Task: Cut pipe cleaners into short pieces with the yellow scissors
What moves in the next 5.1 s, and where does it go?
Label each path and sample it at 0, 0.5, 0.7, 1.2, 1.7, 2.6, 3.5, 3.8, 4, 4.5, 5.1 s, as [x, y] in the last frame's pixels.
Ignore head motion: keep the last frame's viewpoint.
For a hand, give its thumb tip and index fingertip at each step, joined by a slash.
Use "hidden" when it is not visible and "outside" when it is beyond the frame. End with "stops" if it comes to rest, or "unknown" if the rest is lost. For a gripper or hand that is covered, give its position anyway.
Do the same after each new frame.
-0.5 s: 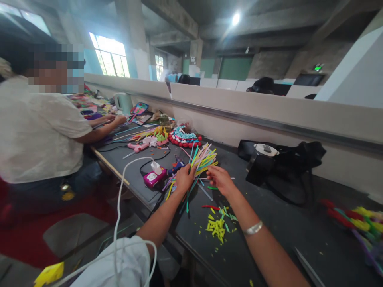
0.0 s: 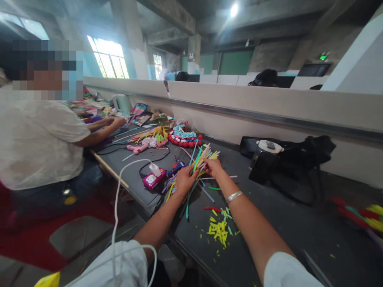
pair of pale pink pipe cleaners: hidden hidden [221, 159] [255, 177] [253, 249] [208, 272] outside outside outside outside outside
left hand: [198, 170]/[196, 168] [197, 171]/[196, 169] [197, 172]/[195, 170] [198, 171]/[196, 166] [244, 219]/[239, 220] outside outside outside outside outside outside

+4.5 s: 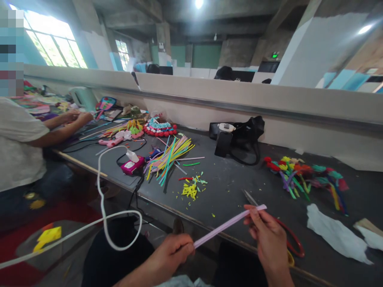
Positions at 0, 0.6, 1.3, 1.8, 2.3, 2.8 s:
yellow and red handled scissors: [281, 231] [281, 231] [281, 231] [267, 223] [262, 245] [257, 274]
pair of pale pink pipe cleaners: [217, 231] [206, 226] [193, 240] [195, 231] [219, 219] [228, 212]
left hand: [194, 244]/[191, 260] [194, 242]/[190, 252] [217, 221]/[214, 232] [218, 218]/[217, 224] [226, 219]/[225, 225] [229, 214]/[229, 218]
right hand: [249, 210]/[245, 207] [229, 209]/[227, 210] [217, 219]/[215, 220] [261, 223]/[264, 214] unknown

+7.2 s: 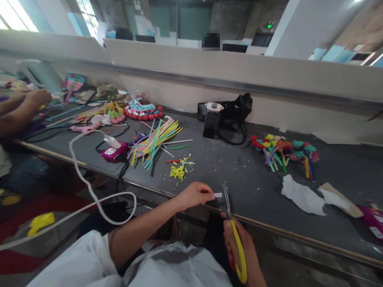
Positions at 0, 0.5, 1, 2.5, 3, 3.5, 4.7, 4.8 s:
yellow and red handled scissors: [233, 230] [232, 228] [224, 231] hidden [227, 222] [237, 213] [229, 212] [228, 212]
pair of pale pink pipe cleaners: [214, 195] [214, 193] [214, 196] [216, 195] [215, 195] [218, 208] [216, 182] [217, 183]
left hand: [216, 197]/[215, 201] [215, 195]/[213, 200] [217, 199]/[212, 204] [216, 198]/[215, 202] [219, 196]/[215, 201] [225, 210]/[218, 217] [219, 183]/[216, 188] [219, 185]/[218, 190]
right hand: [223, 223]/[219, 216] [222, 223]/[220, 216] [215, 223]/[212, 214] unknown

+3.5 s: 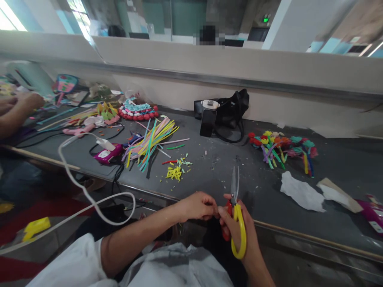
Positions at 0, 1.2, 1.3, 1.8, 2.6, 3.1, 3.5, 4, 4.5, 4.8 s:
yellow and red handled scissors: [235, 214] [227, 214] [226, 213] [226, 213] [229, 204] [236, 199] [230, 195] [228, 193] [228, 197] [231, 195]
pair of pale pink pipe cleaners: [216, 210] [213, 182] [214, 184] [213, 186] [178, 205] [178, 208] [213, 197] [185, 198] [190, 203] [189, 206]
left hand: [222, 211]/[216, 219] [215, 184]/[213, 189] [216, 186]/[215, 191] [216, 188]/[215, 192] [215, 183]/[213, 186] [218, 184]/[216, 190] [217, 196]/[214, 203] [207, 168]/[206, 174] [213, 174]/[214, 181] [210, 173]/[210, 180]
right hand: [219, 206]/[225, 197] [217, 208]/[215, 204] [215, 207]/[213, 203] [214, 207]/[212, 203] [213, 191]/[215, 200] [222, 189]/[223, 191] [215, 191]/[217, 183] [218, 190]/[220, 183] [221, 193]/[220, 187] [223, 194]/[223, 186]

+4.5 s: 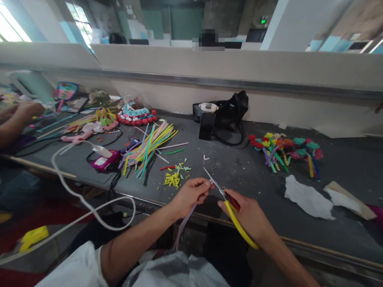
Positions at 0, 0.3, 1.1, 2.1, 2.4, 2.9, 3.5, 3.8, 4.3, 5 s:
yellow and red handled scissors: [229, 206] [233, 204] [229, 216] [228, 196] [226, 196] [231, 190] [225, 207] [233, 202] [227, 216] [227, 210]
pair of pale pink pipe cleaners: [189, 214] [188, 217] [187, 223] [188, 211] [188, 211] [185, 221] [182, 235] [181, 225] [186, 223] [185, 217]
left hand: [213, 182]/[214, 189] [210, 180]/[210, 188] [217, 191]/[215, 197] [218, 181]/[215, 187] [217, 183]/[214, 188] [219, 192]/[217, 200] [220, 213]/[216, 220] [210, 195]/[207, 200] [212, 188]/[210, 195] [213, 187]/[211, 193]
right hand: [221, 201]/[221, 195] [224, 202]/[224, 194] [218, 215]/[218, 204] [214, 193]/[222, 200] [211, 193]/[220, 200] [219, 195]/[221, 185] [219, 208]/[215, 195] [222, 202]/[221, 192] [214, 218]/[216, 207] [215, 208]/[217, 209]

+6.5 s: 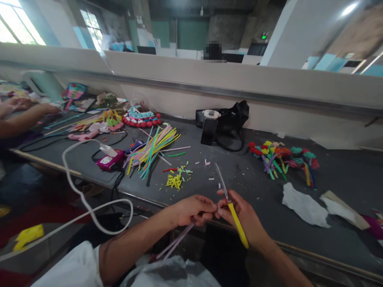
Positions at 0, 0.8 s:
yellow and red handled scissors: [231, 206] [238, 212]
pair of pale pink pipe cleaners: [184, 233] [187, 218]
left hand: [220, 208]/[219, 217] [209, 190]/[209, 195]
right hand: [218, 208]/[219, 194] [225, 208]/[222, 203]

